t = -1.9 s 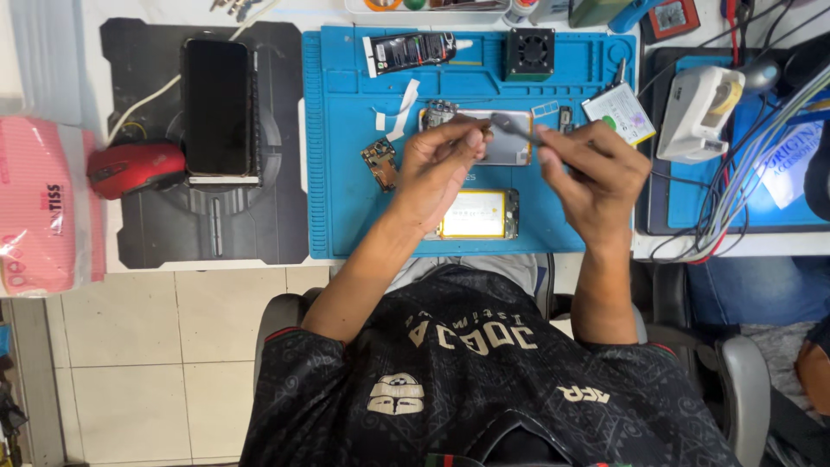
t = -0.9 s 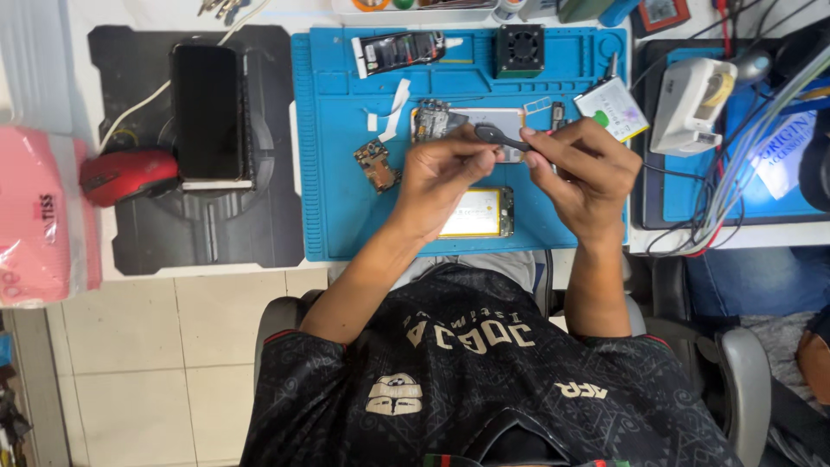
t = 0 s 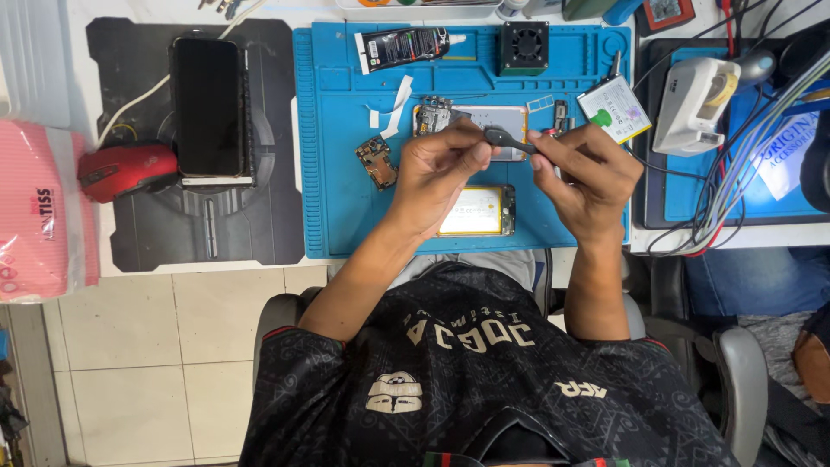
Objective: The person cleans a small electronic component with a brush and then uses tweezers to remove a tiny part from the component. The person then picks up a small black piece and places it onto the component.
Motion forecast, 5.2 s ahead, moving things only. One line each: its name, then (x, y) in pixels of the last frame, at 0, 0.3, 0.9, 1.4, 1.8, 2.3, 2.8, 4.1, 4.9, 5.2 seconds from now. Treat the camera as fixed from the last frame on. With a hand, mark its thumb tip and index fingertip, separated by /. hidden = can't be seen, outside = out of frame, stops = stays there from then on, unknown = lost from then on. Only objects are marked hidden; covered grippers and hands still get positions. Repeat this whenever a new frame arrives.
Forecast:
black and red cleaning brush: (552, 154) (568, 164) (555, 144) (569, 154) (552, 159) (582, 141) (633, 100) (618, 96) stops
small black camera module: (489, 141) (489, 139) (485, 123) (489, 131) (488, 138) (483, 135) (459, 130) (468, 162) (497, 131) (496, 130)
left hand: (486, 155)/(494, 147) (479, 151)/(485, 131) (479, 144)/(487, 127) (478, 142)/(484, 124) (483, 150)/(490, 139) (472, 151)/(478, 134) (452, 144)/(458, 124) (466, 173)/(471, 128) (392, 189)/(361, 125) (381, 169)/(369, 155)
right hand: (530, 156)/(542, 132) (542, 153)/(551, 131) (547, 148)/(555, 123) (546, 151)/(555, 127) (532, 160)/(541, 135) (569, 143)/(576, 124) (640, 126)/(635, 86) (477, 169)/(477, 152) (504, 137)/(506, 122) (503, 137)/(504, 122)

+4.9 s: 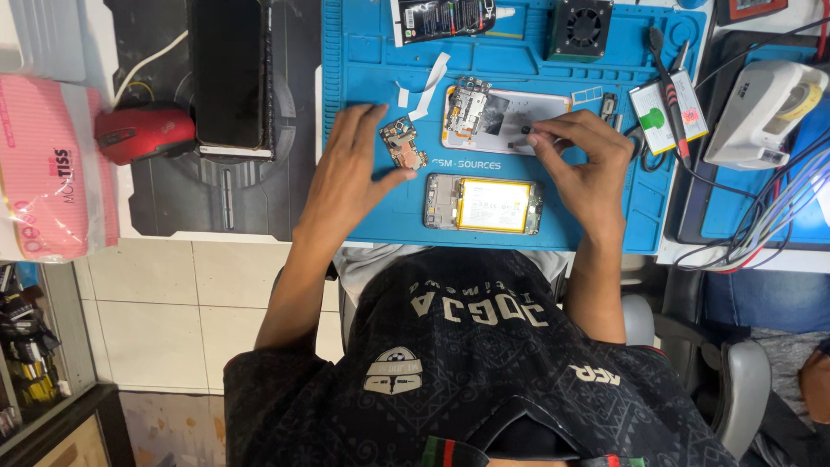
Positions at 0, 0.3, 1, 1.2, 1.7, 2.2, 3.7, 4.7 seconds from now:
phone circuit board with copper shield: (403, 144) (403, 144) (403, 144) (403, 144) (403, 144) (408, 158) (517, 134) (549, 196)
small black camera module: (527, 130) (525, 128) (522, 127) (522, 128) (524, 127) (524, 129) (580, 114) (637, 168)
left hand: (408, 178)/(380, 109) (398, 157)/(387, 141) (433, 139)/(422, 136) (431, 135)/(418, 130) (418, 130)/(407, 112) (407, 176)/(389, 109) (496, 135)/(505, 97) (520, 190)/(534, 168)
right hand: (533, 137)/(537, 121) (532, 136)/(536, 120) (529, 135)/(534, 119) (530, 135)/(534, 119) (530, 134)/(535, 120) (529, 135)/(534, 120) (582, 119)/(595, 109) (635, 166)/(649, 158)

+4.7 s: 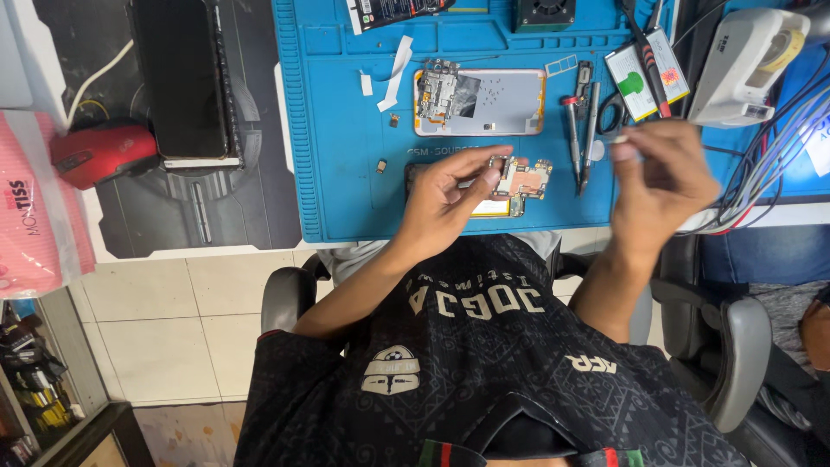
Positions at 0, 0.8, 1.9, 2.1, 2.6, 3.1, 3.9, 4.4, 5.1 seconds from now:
phone circuit board with copper shield: (521, 180) (505, 175) (520, 160) (523, 161) (530, 172) (538, 173) (539, 176) (543, 172) (535, 170)
small black camera module: (617, 139) (498, 153) (505, 160) (506, 161) (512, 172) (513, 172) (514, 177) (518, 176) (510, 172)
left hand: (494, 175)/(508, 149) (494, 167)/(505, 133) (495, 171)/(498, 147) (499, 172)/(501, 150) (502, 177)/(508, 160) (501, 179)/(511, 158) (504, 182)/(514, 162) (507, 183)/(520, 163) (502, 178)/(513, 152)
right hand: (615, 137)/(630, 126) (501, 162)/(513, 144) (512, 162)/(523, 142) (514, 163)/(525, 144) (517, 175)/(530, 159) (517, 177)/(530, 157) (519, 178)/(527, 160) (522, 176)/(532, 159) (517, 170)/(522, 155)

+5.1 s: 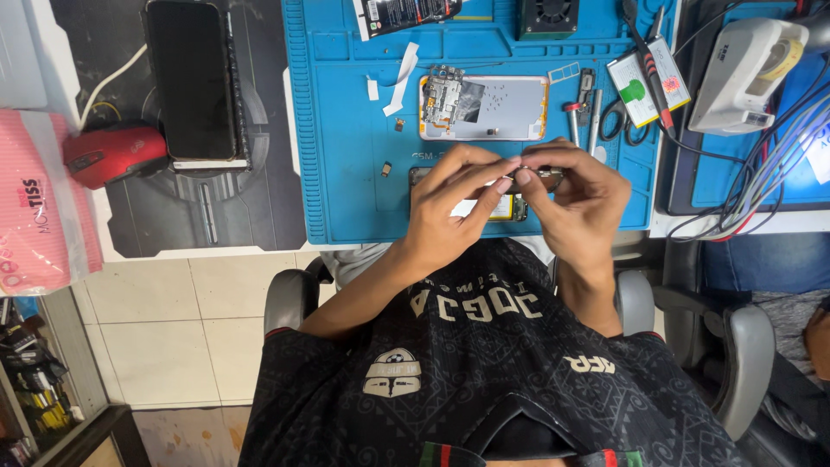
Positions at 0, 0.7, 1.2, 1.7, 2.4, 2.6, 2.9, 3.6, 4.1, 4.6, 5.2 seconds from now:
phone circuit board with copper shield: (539, 173) (539, 168) (516, 158) (491, 157) (475, 153) (480, 156) (482, 157) (485, 150) (490, 151) stops
small black camera module: (515, 175) (515, 165) (492, 156) (472, 154) (455, 151) (459, 153) (460, 155) (462, 154) (468, 155) stops
black smartphone: (193, 80) (179, 77) (184, 71) (178, 97) stops
left hand: (507, 181)/(518, 155) (227, 84)/(116, 43) (223, 74)/(108, 33) (330, 110)/(296, 78) (444, 173)/(443, 152) (446, 174)/(445, 152) (448, 171)/(445, 150) (453, 169)/(451, 148) (461, 168)/(456, 144) (461, 167)/(462, 143) (462, 164)/(464, 145)
right hand: (521, 173)/(526, 159) (534, 164)/(541, 148) (504, 152)/(512, 131) (484, 159)/(496, 128) (471, 150)/(474, 134) (474, 149)/(477, 137) (477, 150)/(479, 135) (478, 146)/(481, 123) (481, 147)/(485, 131) (481, 147)/(485, 131) (488, 145)/(488, 130)

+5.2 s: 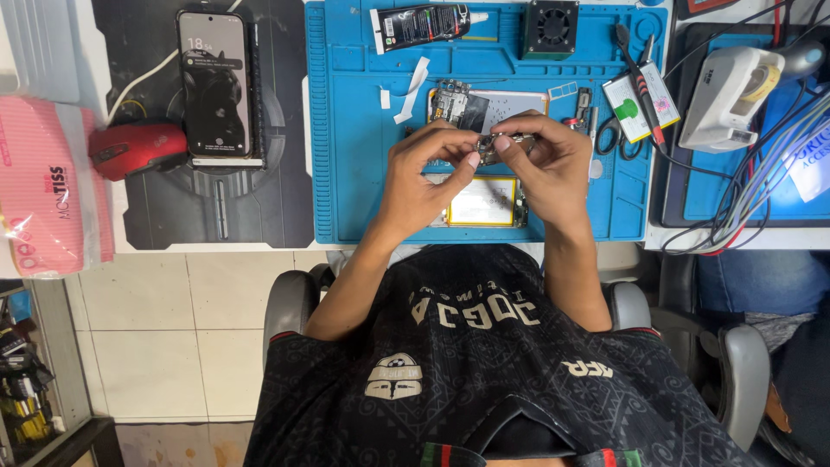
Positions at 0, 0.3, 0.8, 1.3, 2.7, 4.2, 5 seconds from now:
phone circuit board with copper shield: (504, 145) (503, 145) (513, 120) (489, 121) (511, 111) (506, 117) (508, 126)
small black camera module: (484, 145) (484, 142) hidden hidden (492, 84) hidden hidden
tiny component with gold connector: (409, 131) (409, 131) hidden hidden (440, 118) (473, 128) (495, 142)
left hand: (476, 156)/(479, 137) (475, 158)/(479, 131) (456, 142)/(461, 101) (462, 134)/(458, 91) (436, 127)/(432, 113) (476, 136)/(468, 122) (493, 153)/(485, 137)
right hand: (499, 141)/(500, 127) (497, 138)/(498, 126) (514, 112)/(516, 95) (499, 129)/(504, 83) (521, 114)/(521, 98) (514, 126)/(525, 116) (495, 141)/(508, 132)

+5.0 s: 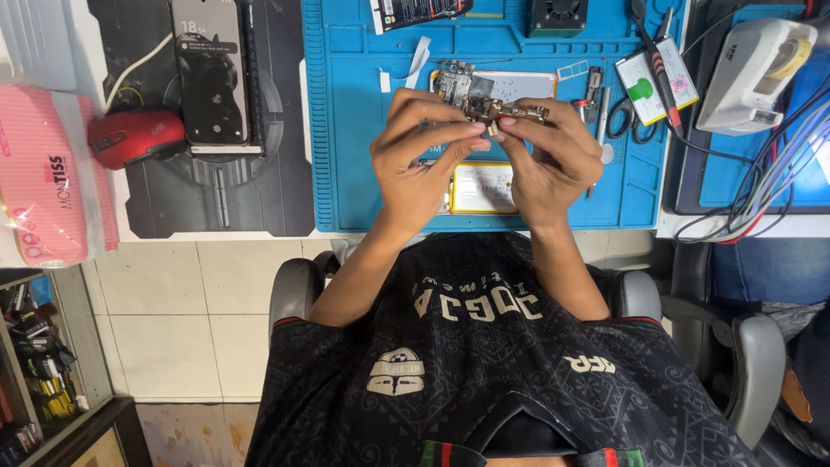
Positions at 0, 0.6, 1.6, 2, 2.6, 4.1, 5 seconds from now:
phone circuit board with copper shield: (506, 112) (508, 113) (511, 118) (511, 119) (513, 122) (494, 114) (506, 139)
tiny component with gold connector: (492, 128) (495, 133) (494, 137) (495, 138) (496, 137) hidden (564, 142)
left hand: (490, 141)/(480, 124) (494, 148)/(481, 126) (489, 148)/(481, 131) (492, 153)/(481, 134) (480, 143)/(471, 116) (480, 128)/(477, 104) (526, 166)/(530, 117)
right hand: (493, 127)/(506, 117) (500, 127)/(509, 123) (497, 129)/(509, 129) (499, 128)/(508, 130) (500, 127)/(508, 125) (589, 139)/(599, 135) (574, 127)/(582, 139)

